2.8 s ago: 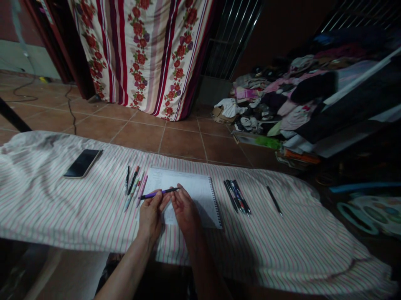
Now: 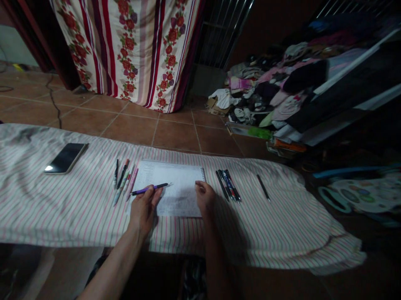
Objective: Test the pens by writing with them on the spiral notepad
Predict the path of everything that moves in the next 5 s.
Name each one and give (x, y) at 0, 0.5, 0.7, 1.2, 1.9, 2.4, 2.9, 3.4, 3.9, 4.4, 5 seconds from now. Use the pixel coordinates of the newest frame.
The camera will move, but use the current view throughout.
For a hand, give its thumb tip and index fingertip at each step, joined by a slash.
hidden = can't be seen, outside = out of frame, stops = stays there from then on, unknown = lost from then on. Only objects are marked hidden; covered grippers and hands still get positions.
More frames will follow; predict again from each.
purple pen barrel: (144, 191) (141, 190) (141, 191) (141, 190) (145, 190) (144, 191) (147, 191) (154, 193) (157, 194) stops
left hand: (152, 189)/(153, 187) (150, 190)/(150, 187) (149, 190)/(149, 188) (150, 189)/(150, 187) (152, 190)/(152, 187) (152, 189)/(153, 189) (157, 190)/(156, 186) (156, 194)/(157, 186) (152, 203)/(156, 197) (156, 200)/(158, 202) (156, 199)/(158, 200)
right hand: (197, 185)/(195, 182) (194, 186)/(193, 183) (194, 187)/(193, 183) (180, 182)/(179, 182) (168, 182)/(167, 184) (168, 183)/(167, 183) (168, 182)/(166, 187) (174, 182)/(171, 185) (162, 185)/(160, 189) (162, 185)/(159, 187) (163, 186)/(161, 184)

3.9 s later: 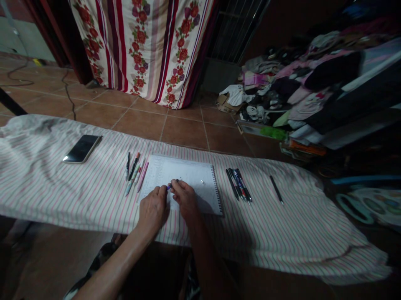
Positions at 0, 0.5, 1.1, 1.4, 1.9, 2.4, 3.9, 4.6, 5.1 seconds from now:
right hand: (173, 180)/(171, 184) (173, 180)/(170, 181) (174, 181)/(172, 178) (172, 181)/(175, 180) (173, 181)/(178, 175) (175, 181)/(181, 173) (175, 181)/(185, 171) (175, 179)/(183, 172) (180, 178)/(186, 173)

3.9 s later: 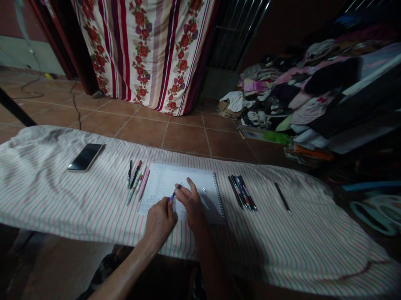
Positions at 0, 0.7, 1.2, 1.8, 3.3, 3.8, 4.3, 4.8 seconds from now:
purple pen barrel: (172, 197) (172, 197) (172, 199) (168, 200) (164, 203) (163, 202) (164, 199) (166, 200)
black pen grip section: (178, 188) (179, 188) (182, 188) (180, 188) (189, 185) (197, 184) (212, 186) (210, 188)
left hand: (170, 202)/(172, 205) (170, 202)/(172, 203) (170, 203)/(174, 196) (172, 198)/(173, 197) (168, 201)/(169, 200) (167, 200)/(168, 200) (169, 198)/(169, 198) (171, 198)/(171, 198)
right hand: (176, 189)/(186, 178) (176, 187)/(184, 180) (181, 186)/(187, 180) (179, 187)/(186, 180) (190, 183)/(194, 179) (199, 181)/(202, 179) (213, 184)/(217, 180) (211, 190)/(213, 182)

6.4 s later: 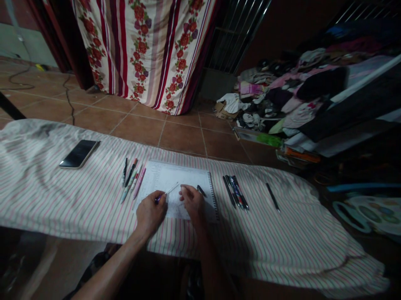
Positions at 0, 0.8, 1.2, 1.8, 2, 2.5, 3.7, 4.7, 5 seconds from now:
purple pen barrel: (159, 199) (160, 201) (154, 200) (149, 198) (149, 198) (149, 200) (151, 199) (153, 197) (156, 197)
thin white ink refill: (172, 190) (171, 193) (177, 188) (171, 184) (169, 184) (170, 183) (170, 182) (173, 190) (176, 196)
left hand: (164, 196)/(165, 196) (164, 199)/(165, 196) (158, 199)/(159, 197) (154, 196)/(155, 195) (153, 196)/(155, 195) (154, 197)/(156, 197) (155, 197)/(157, 197) (156, 198)/(158, 192) (157, 199)/(160, 193)
right hand: (183, 188)/(180, 187) (178, 184)/(176, 187) (184, 182)/(182, 184) (167, 184)/(168, 184) (167, 183)/(167, 181) (168, 182)/(173, 175) (179, 179)/(179, 174) (180, 182)/(179, 180) (183, 186)/(181, 185)

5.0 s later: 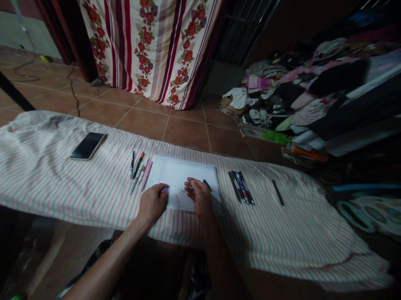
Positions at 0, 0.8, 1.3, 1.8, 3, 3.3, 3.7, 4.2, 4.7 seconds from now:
purple pen barrel: (164, 190) (173, 190) (173, 191) (173, 190) (162, 184) (159, 183) (158, 179) (163, 177) (167, 180)
thin white ink refill: (184, 189) (183, 191) (179, 193) (179, 189) (178, 185) (178, 184) (181, 179) (192, 172) (194, 179)
left hand: (166, 191)/(168, 186) (173, 193)/(175, 187) (173, 193)/(175, 188) (172, 192)/(176, 189) (161, 186)/(164, 181) (158, 185)/(160, 180) (158, 182)/(161, 177) (166, 180)/(168, 176) (168, 181)/(171, 176)
right hand: (191, 180)/(189, 179) (185, 190)/(183, 189) (182, 195)/(179, 195) (184, 191)/(179, 187) (185, 187)/(182, 186) (184, 185)/(181, 185) (187, 183)/(184, 182) (200, 179)/(198, 176) (204, 178)/(202, 176)

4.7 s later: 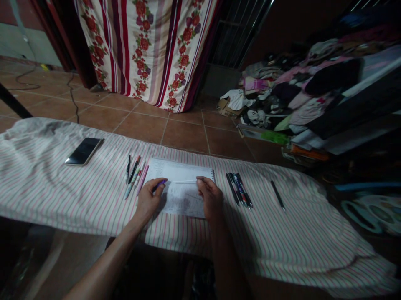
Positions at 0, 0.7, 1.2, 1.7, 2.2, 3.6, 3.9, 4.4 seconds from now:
purple pen barrel: (161, 183) (164, 183) (166, 185) (177, 190) (181, 192) (178, 191) (176, 191) (175, 191)
thin white ink refill: (189, 182) (193, 183) (197, 184) (207, 188) (202, 186) (188, 186) stops
left hand: (162, 185)/(166, 180) (164, 187)/(169, 182) (168, 189)/(171, 182) (176, 193)/(180, 187) (181, 195)/(185, 191) (180, 193)/(184, 189) stops
right hand: (199, 181)/(197, 179) (205, 178)/(205, 177) (209, 178)/(209, 176) (219, 180)/(220, 177) (215, 179)/(214, 177) (193, 181)/(193, 178) (191, 182)/(191, 179) (191, 183)/(190, 181)

